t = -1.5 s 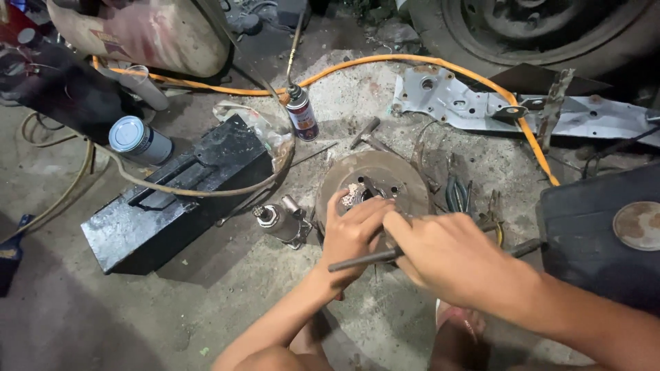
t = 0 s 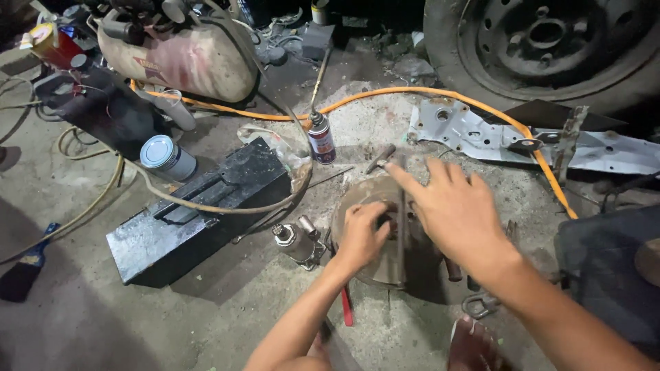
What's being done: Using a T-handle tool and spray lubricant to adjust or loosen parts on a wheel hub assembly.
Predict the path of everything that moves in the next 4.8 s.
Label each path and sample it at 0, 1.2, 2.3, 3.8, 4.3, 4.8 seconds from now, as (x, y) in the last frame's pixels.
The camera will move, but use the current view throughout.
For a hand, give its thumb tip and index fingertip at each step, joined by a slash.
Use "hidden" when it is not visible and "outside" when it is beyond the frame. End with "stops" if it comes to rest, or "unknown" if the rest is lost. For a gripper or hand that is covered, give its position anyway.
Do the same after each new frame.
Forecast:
metal T-handle socket wrench: (400, 229) (398, 224) (391, 227) (409, 216) (402, 217) (397, 220)
left hand: (390, 224)/(395, 210) (380, 263)/(359, 268) (367, 206)/(365, 209) (377, 213)/(379, 204) (377, 214)/(372, 212) (372, 217)/(369, 217)
right hand: (427, 196)/(393, 162) (431, 230)/(447, 227) (401, 257)/(415, 267) (430, 218)/(443, 219) (414, 192)/(426, 209) (408, 216)/(424, 204)

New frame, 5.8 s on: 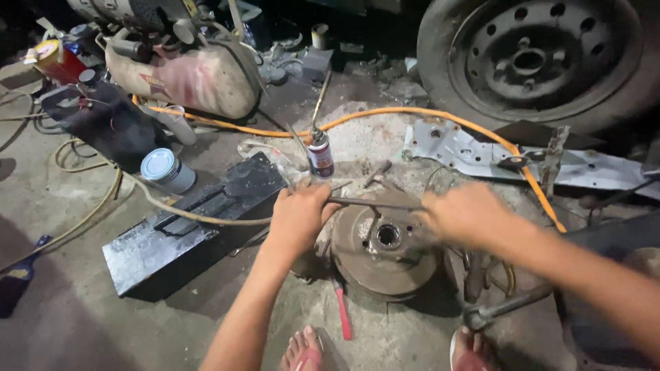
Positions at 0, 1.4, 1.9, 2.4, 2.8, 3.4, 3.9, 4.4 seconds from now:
metal T-handle socket wrench: (375, 204) (381, 223) (373, 219) (377, 213) (374, 193) (392, 188) (396, 197) (377, 187)
left hand: (337, 205)/(325, 203) (364, 197)/(367, 183) (356, 199)/(351, 153) (380, 236)/(381, 220) (376, 203)/(377, 206) (398, 204)/(398, 203) (405, 204)/(406, 202) (383, 195)/(389, 197)
right hand: (421, 216)/(437, 212) (420, 284)/(428, 282) (375, 234)/(394, 237) (375, 225)/(374, 223) (380, 205)/(387, 191) (399, 230)/(369, 206) (422, 209)/(404, 205) (411, 203)/(385, 196)

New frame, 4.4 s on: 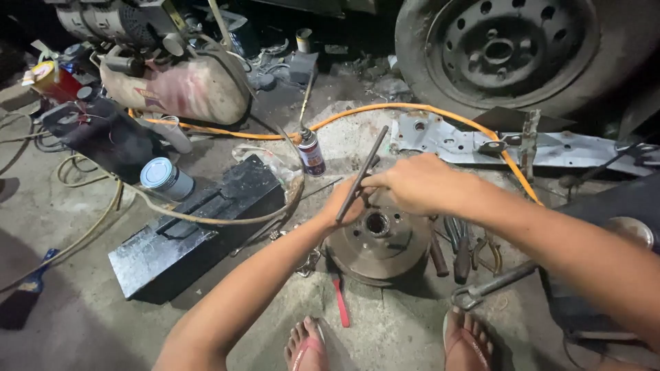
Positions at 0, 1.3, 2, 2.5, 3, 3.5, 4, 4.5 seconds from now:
metal T-handle socket wrench: (362, 175) (365, 179) (368, 172) (367, 166) (374, 173) (381, 165) (379, 164) (369, 158)
left hand: (369, 183)/(375, 185) (377, 194)/(373, 198) (380, 190)/(378, 189) (375, 186)/(373, 186) (383, 186)/(383, 181) (383, 183)/(386, 182) (377, 181)/(376, 178) (377, 176)/(375, 174)
right hand: (391, 186)/(368, 182) (393, 200)/(412, 192) (393, 217)/(411, 206) (386, 207)/(363, 199) (399, 167)/(412, 166) (412, 171)/(416, 164) (407, 173)/(406, 172) (374, 200)/(357, 193)

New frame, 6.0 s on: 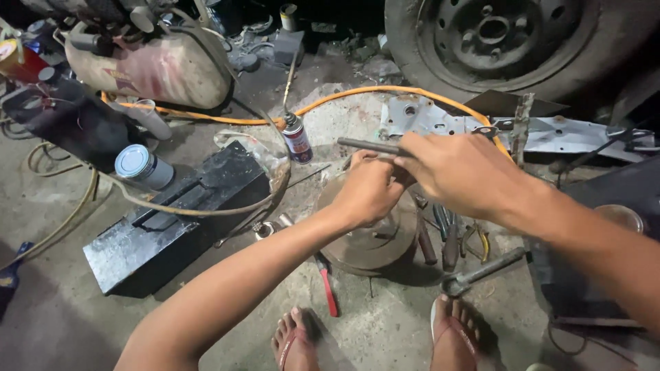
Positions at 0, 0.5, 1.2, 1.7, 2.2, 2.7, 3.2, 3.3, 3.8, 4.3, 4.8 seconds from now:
metal T-handle socket wrench: (394, 151) (391, 164) (394, 169) (391, 164) (395, 164) (393, 161) (405, 181) (402, 180) (364, 161) (391, 171) (406, 171)
left hand: (397, 185)/(393, 191) (392, 193)/(386, 195) (392, 198)/(393, 188) (396, 190)/(387, 196) (395, 193)/(398, 189) (401, 192)/(398, 191) (399, 204)/(405, 193) (396, 197)/(399, 189) (393, 175)/(390, 176) (394, 192)/(392, 198) (407, 186)/(403, 187)
right hand: (407, 160)/(405, 153) (401, 170)/(398, 167) (407, 177)/(398, 170) (404, 171)/(396, 166) (410, 171)/(404, 168) (408, 171)/(401, 165) (403, 184)/(388, 165) (410, 179)/(397, 165) (407, 146)/(452, 189) (398, 190)/(414, 179) (434, 170)/(391, 153)

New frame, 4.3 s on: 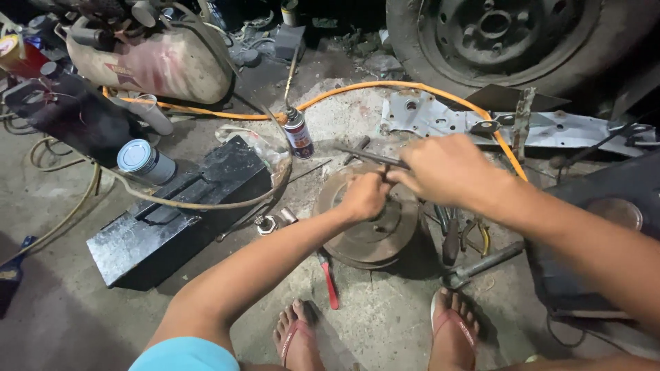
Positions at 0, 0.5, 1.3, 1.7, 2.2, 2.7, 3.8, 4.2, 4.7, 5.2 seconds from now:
metal T-handle socket wrench: (390, 162) (405, 161) (420, 177) (393, 163) (400, 166) (386, 175) (381, 157) (381, 157) (400, 177) (381, 157)
left hand: (393, 183)/(391, 190) (405, 177)/(403, 179) (402, 191)/(406, 189) (392, 186)/(392, 179) (404, 196)/(399, 190) (411, 168)/(399, 180) (394, 174)/(391, 174) (395, 174)/(391, 178) (394, 199)/(409, 178) (388, 185)/(388, 188)
right hand: (397, 180)/(413, 169) (433, 160)/(390, 143) (441, 162)/(401, 147) (423, 182)/(387, 138) (392, 216)/(385, 184) (437, 156)/(408, 125) (439, 162)/(414, 131) (426, 180)/(409, 148) (394, 298)/(358, 270) (427, 191)/(427, 174)

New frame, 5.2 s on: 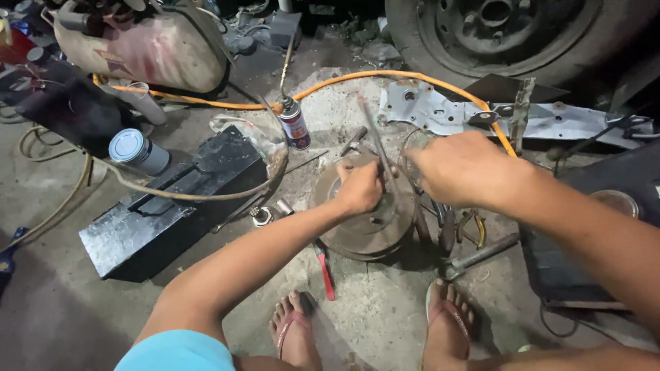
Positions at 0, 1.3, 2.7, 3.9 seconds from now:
metal T-handle socket wrench: (378, 147) (410, 169) (395, 133) (330, 200)
left hand: (385, 176)/(385, 179) (400, 178)/(402, 176) (394, 161)/(392, 170) (345, 214)/(347, 207)
right hand: (425, 181)/(425, 164) (427, 162)/(390, 109) (404, 152)/(410, 148) (330, 215)/(338, 193)

